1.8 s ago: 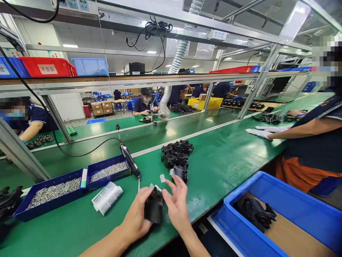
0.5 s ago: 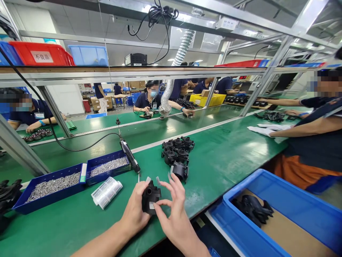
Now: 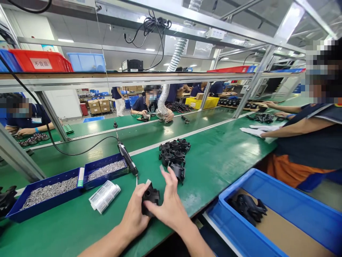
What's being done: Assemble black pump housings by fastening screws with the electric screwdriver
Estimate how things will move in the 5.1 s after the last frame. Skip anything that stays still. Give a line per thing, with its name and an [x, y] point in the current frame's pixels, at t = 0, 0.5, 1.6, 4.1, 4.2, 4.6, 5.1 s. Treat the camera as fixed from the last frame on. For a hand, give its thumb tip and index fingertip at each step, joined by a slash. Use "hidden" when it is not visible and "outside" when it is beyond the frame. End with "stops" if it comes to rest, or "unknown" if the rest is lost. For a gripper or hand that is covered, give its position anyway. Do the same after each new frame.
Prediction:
black pump housing: [151, 200] [144, 190] [145, 182] stops
black pump housing: [178, 171] [174, 184] [157, 207] hidden hidden hidden hidden
black pump housing: hidden hidden hidden [168, 159] [167, 167] [162, 209] [156, 203]
left hand: [149, 207]/[148, 186] [158, 210]/[149, 184] [154, 215]/[153, 193] [149, 204]/[153, 182] [149, 204]/[152, 182] [153, 209]/[160, 193] [150, 207]/[153, 189]
right hand: [151, 197]/[165, 170] [171, 180]/[193, 165] [172, 203]/[182, 182] [174, 159]/[182, 145] unknown

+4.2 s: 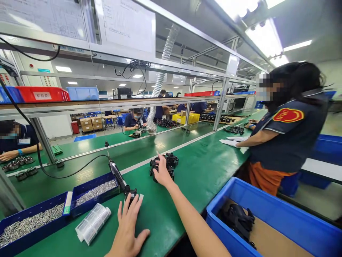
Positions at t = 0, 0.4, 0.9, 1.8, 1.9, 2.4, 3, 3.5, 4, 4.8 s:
black pump housing: [156, 182] [153, 229] [147, 223] [147, 223] [153, 223] [234, 217] hidden hidden hidden hidden
black pump housing: hidden [167, 174] [167, 174] [167, 174] [167, 174] [167, 174] [164, 172] [144, 227] [146, 229] [153, 224]
left hand: [140, 226]/[142, 199] [144, 230]/[150, 210] [141, 228]/[143, 207] [139, 230]/[145, 207] [143, 231]/[149, 212] [143, 229]/[140, 201] [143, 229]/[143, 202] [143, 233]/[143, 212] [144, 233]/[145, 214] [151, 242]/[155, 229]

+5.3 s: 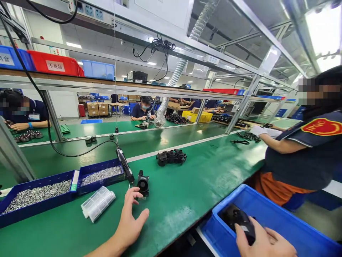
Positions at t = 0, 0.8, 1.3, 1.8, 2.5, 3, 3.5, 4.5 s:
black pump housing: [162, 158] [162, 157] [155, 223] [151, 216] [149, 215] hidden hidden hidden
roll of label stickers: [98, 203] [98, 203] [98, 203] [98, 203] [98, 203] [98, 203] [105, 203] [104, 213]
left hand: [144, 209]/[143, 197] [144, 208]/[144, 193] [153, 229]/[156, 203] [151, 221]/[151, 203] [152, 220]/[150, 202] [151, 229]/[155, 207] [100, 197]/[94, 192] [102, 195]/[103, 199]

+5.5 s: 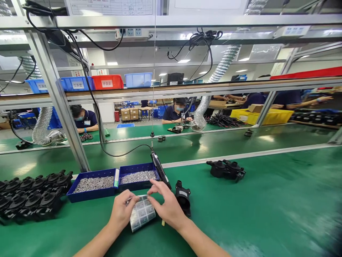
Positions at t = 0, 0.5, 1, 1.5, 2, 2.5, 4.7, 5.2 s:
black pump housing: [183, 198] [183, 198] [183, 198] [183, 198] [183, 198] [183, 198] [207, 208] outside
black pump housing: [218, 168] [218, 168] [213, 208] [192, 240] [193, 243] [193, 241] hidden hidden
left hand: [139, 195]/[137, 204] [136, 195]/[133, 182] [177, 238]/[183, 225] [186, 246]/[197, 231] stops
right hand: [153, 195]/[149, 179] [198, 159]/[200, 148] [216, 192]/[228, 168] [224, 247]/[225, 223] [205, 243]/[219, 222] [207, 251]/[219, 231] [202, 216]/[205, 180] outside

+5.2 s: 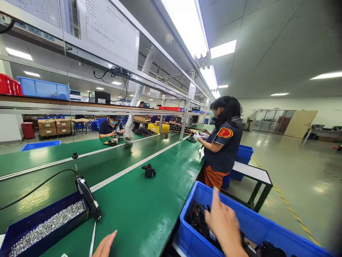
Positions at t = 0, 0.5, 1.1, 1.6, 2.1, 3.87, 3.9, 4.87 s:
black pump housing: [149, 171] [147, 170] outside outside outside hidden hidden hidden
right hand: [207, 206]/[214, 191] [145, 176]/[153, 162] [133, 235]/[131, 241] [116, 255]/outside outside unknown

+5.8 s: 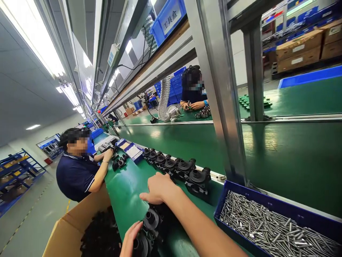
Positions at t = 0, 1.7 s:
row of black pump housings: [151, 227] outside
right hand: [141, 196]/[151, 192] outside

